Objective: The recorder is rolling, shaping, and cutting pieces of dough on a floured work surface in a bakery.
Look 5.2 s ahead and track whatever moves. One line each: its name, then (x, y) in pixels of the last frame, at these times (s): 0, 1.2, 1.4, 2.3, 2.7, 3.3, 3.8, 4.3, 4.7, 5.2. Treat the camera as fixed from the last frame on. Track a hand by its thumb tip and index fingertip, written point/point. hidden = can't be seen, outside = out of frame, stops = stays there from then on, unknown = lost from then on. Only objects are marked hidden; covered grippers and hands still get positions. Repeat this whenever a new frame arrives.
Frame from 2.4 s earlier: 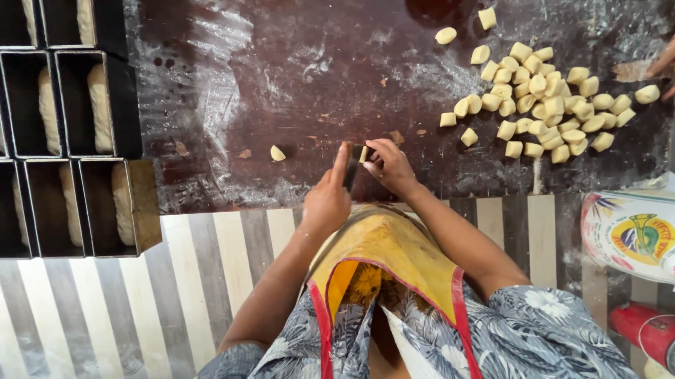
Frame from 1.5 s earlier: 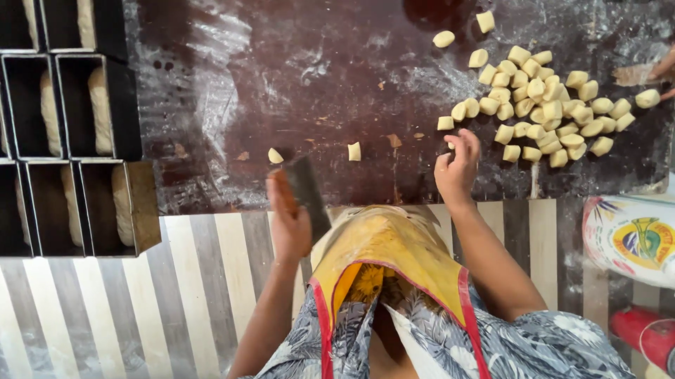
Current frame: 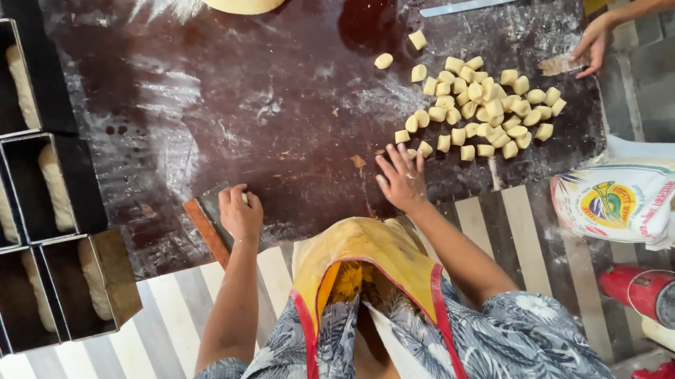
metal dough scraper with wooden handle: (214, 221) (214, 221) (212, 216) (216, 233) (241, 92) outside outside outside (169, 138) (169, 177)
large portion of yellow dough: hidden hidden hidden hidden hidden hidden outside (271, 8) (271, 93) (263, 95)
small tapered dough end piece: (245, 198) (302, 119) (302, 119) (302, 119) hidden hidden hidden hidden hidden hidden
left hand: (250, 193)/(245, 187) (251, 169)/(234, 156) (217, 209)/(179, 211) (203, 226)/(184, 226) (235, 96)/(216, 79) outside outside outside (171, 138)/(147, 139) (282, 143)/(262, 103)
right hand: (378, 177)/(377, 158) (292, 100)/(288, 95) outside (269, 181)/(262, 178) (305, 108)/(304, 105) outside outside outside (305, 119)/(303, 80) (291, 122)/(280, 80)

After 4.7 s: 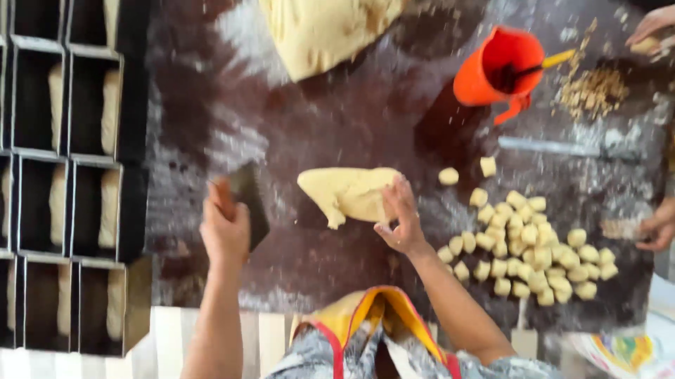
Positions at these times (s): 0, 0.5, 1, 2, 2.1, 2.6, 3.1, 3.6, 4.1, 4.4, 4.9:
metal dough scraper with wooden handle: (243, 206) (232, 236) stops
large portion of yellow dough: (349, 194) (341, 193) (356, 242) (341, 238) (339, 248) (343, 260) (343, 258) (348, 246) (352, 248) (344, 252) (341, 250)
left hand: (243, 205)/(222, 198) (343, 243)/(339, 204) (363, 233)/(350, 209) (348, 226)/(348, 202) (344, 250)/(347, 225) (331, 225)/(329, 222) (349, 270)/(352, 248) (298, 235)/(296, 212) (356, 280)/(348, 248) (323, 245)/(309, 219) (343, 268)/(341, 241)
right hand: (372, 228)/(382, 192) (354, 219)/(362, 187) (362, 250)/(373, 215) (357, 227)/(361, 205) (354, 249)/(359, 229) (376, 253)/(380, 238) (354, 269)/(358, 250) (398, 253)/(426, 233) (360, 278)/(372, 246) (367, 249)/(382, 218) (341, 263)/(348, 237)

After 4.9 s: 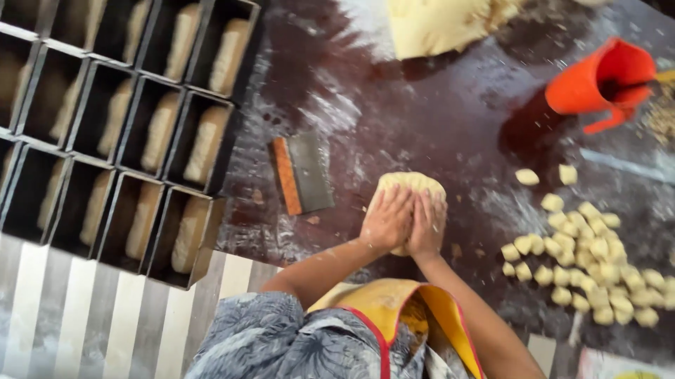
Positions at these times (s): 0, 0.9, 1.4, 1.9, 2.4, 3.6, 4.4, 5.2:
large portion of yellow dough: (409, 205) (410, 213) (412, 218) (411, 213) (411, 213) (430, 189) (420, 168) (394, 233)
left hand: (408, 221)/(412, 196) (399, 237)/(411, 216) (427, 188)/(427, 169) (426, 196)/(427, 177) (401, 248)/(410, 231) (418, 174)/(424, 152) (432, 175)/(431, 152) (399, 263)/(400, 237)
right hand: (407, 217)/(418, 195) (413, 246)/(426, 222) (436, 202)/(443, 185) (427, 197)/(436, 180) (419, 254)/(429, 233) (465, 186)/(476, 171) (414, 195)/(439, 155) (405, 271)/(417, 244)

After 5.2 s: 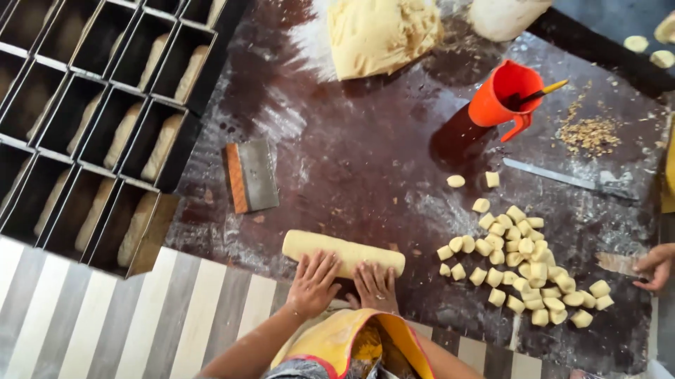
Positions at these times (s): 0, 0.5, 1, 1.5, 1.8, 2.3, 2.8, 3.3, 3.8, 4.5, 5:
large portion of yellow dough: (344, 255) (354, 200) (351, 221) (382, 234) (382, 234) (382, 234) (382, 234) (382, 234) (391, 230) (370, 269) (377, 281)
left hand: (341, 285)/(339, 259) (360, 179)/(351, 170) (323, 188)/(322, 167) (281, 186)/(273, 169) (287, 203)/(279, 188) (303, 173)/(295, 157) (298, 166)/(289, 147) (344, 257)/(348, 241) (414, 254)/(406, 228) (348, 314)/(345, 290) (357, 331)/(364, 308)
right hand: (348, 293)/(356, 265) (367, 184)/(371, 169) (380, 220)/(387, 200) (357, 22)/outside outside (393, 118)/(392, 108) outside (452, 355)/(451, 345) outside (426, 276)/(424, 266) (374, 327)/(382, 302)

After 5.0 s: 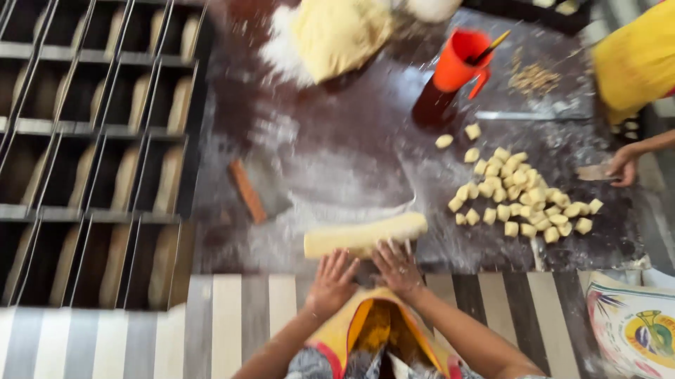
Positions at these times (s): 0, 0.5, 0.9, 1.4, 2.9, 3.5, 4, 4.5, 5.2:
metal dough scraper with wooden handle: (259, 187) (259, 187) (259, 187) (261, 124) (236, 95) stops
large portion of yellow dough: (365, 236) (363, 164) (362, 228) (373, 237) (340, 193) (341, 229) (337, 172) (349, 226) (346, 218)
left hand: (354, 283)/(356, 260) (357, 127)/(341, 106) (306, 240)/(300, 222) (263, 150)/(254, 141) (356, 173)/(333, 148) (346, 260)/(338, 233) (336, 144)/(311, 118) (320, 254)/(313, 227) (303, 259)/(293, 230)
right hand: (370, 276)/(372, 249) (368, 136)/(374, 120) (381, 259)/(374, 240) (376, 263)/(373, 236) (368, 186)/(374, 156) (360, 268)/(354, 249) (348, 158)/(351, 129) (334, 253)/(337, 226) (343, 253)/(342, 223)

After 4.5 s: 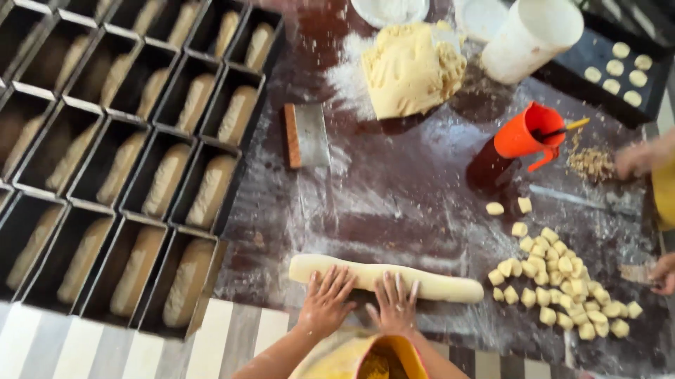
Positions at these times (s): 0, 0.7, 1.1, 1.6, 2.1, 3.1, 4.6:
metal dough scraper with wooden handle: (307, 136) (307, 136) (307, 136) (307, 136) (307, 136) (307, 136) (355, 246)
large portion of yellow dough: (384, 278) (381, 269) (383, 230) (384, 266) (374, 246) (363, 267) (357, 264)
left hand: (354, 305)/(352, 275) (336, 308)/(329, 274) (339, 191)/(322, 164) (318, 278)/(314, 251) (389, 230)/(373, 201) (315, 273)/(305, 243) (338, 279)/(331, 264)
right hand: (367, 306)/(377, 279) (376, 307)/(381, 275) (379, 212)/(393, 193) (410, 316)/(422, 280) (430, 253)/(443, 224) (381, 293)/(379, 265) (358, 282)/(364, 250)

